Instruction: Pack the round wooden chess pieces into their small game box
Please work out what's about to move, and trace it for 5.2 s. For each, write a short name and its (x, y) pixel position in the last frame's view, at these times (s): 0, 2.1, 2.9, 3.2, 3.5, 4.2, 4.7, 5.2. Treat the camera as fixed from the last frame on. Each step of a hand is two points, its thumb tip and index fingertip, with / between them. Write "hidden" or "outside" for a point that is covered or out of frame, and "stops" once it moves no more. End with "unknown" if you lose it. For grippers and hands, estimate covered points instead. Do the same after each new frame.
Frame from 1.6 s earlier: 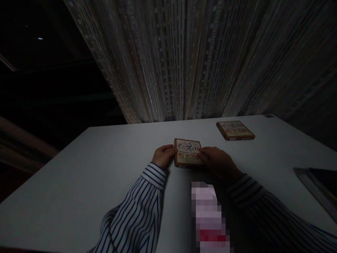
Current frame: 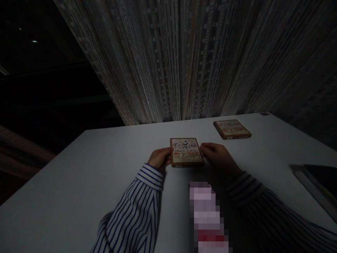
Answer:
small printed chess game box: (186, 152) (189, 150) (201, 151) (210, 149) (220, 149) (243, 153) (254, 152) (251, 152)
left hand: (174, 150)/(176, 149) (174, 149)/(178, 149) (186, 147)/(189, 148) (193, 147)/(194, 146) (201, 146)/(199, 144) (225, 149)/(219, 150) (235, 150)/(230, 152) (235, 150)/(230, 150)
right hand: (200, 147)/(199, 146) (202, 145)/(199, 147) (216, 145)/(213, 146) (227, 145)/(227, 145) (235, 145)/(238, 145) (260, 146)/(261, 149) (269, 147)/(271, 147) (266, 147)/(266, 147)

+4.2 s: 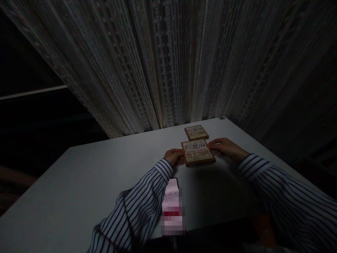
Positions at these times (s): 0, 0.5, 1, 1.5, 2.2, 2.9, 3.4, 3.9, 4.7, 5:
small printed chess game box: (197, 153) (206, 150) (207, 150) (206, 150) (207, 151) (205, 148) stops
left hand: (186, 151)/(183, 152) (195, 150)/(192, 152) (197, 150)/(193, 150) (198, 150)/(194, 150) (198, 152)/(194, 153) (203, 158)/(199, 146) stops
right hand: (206, 146)/(208, 148) (214, 146)/(215, 146) (215, 146)/(216, 146) (215, 145)/(215, 145) (215, 145)/(216, 147) (213, 149)/(208, 145) (216, 156)/(208, 146) unknown

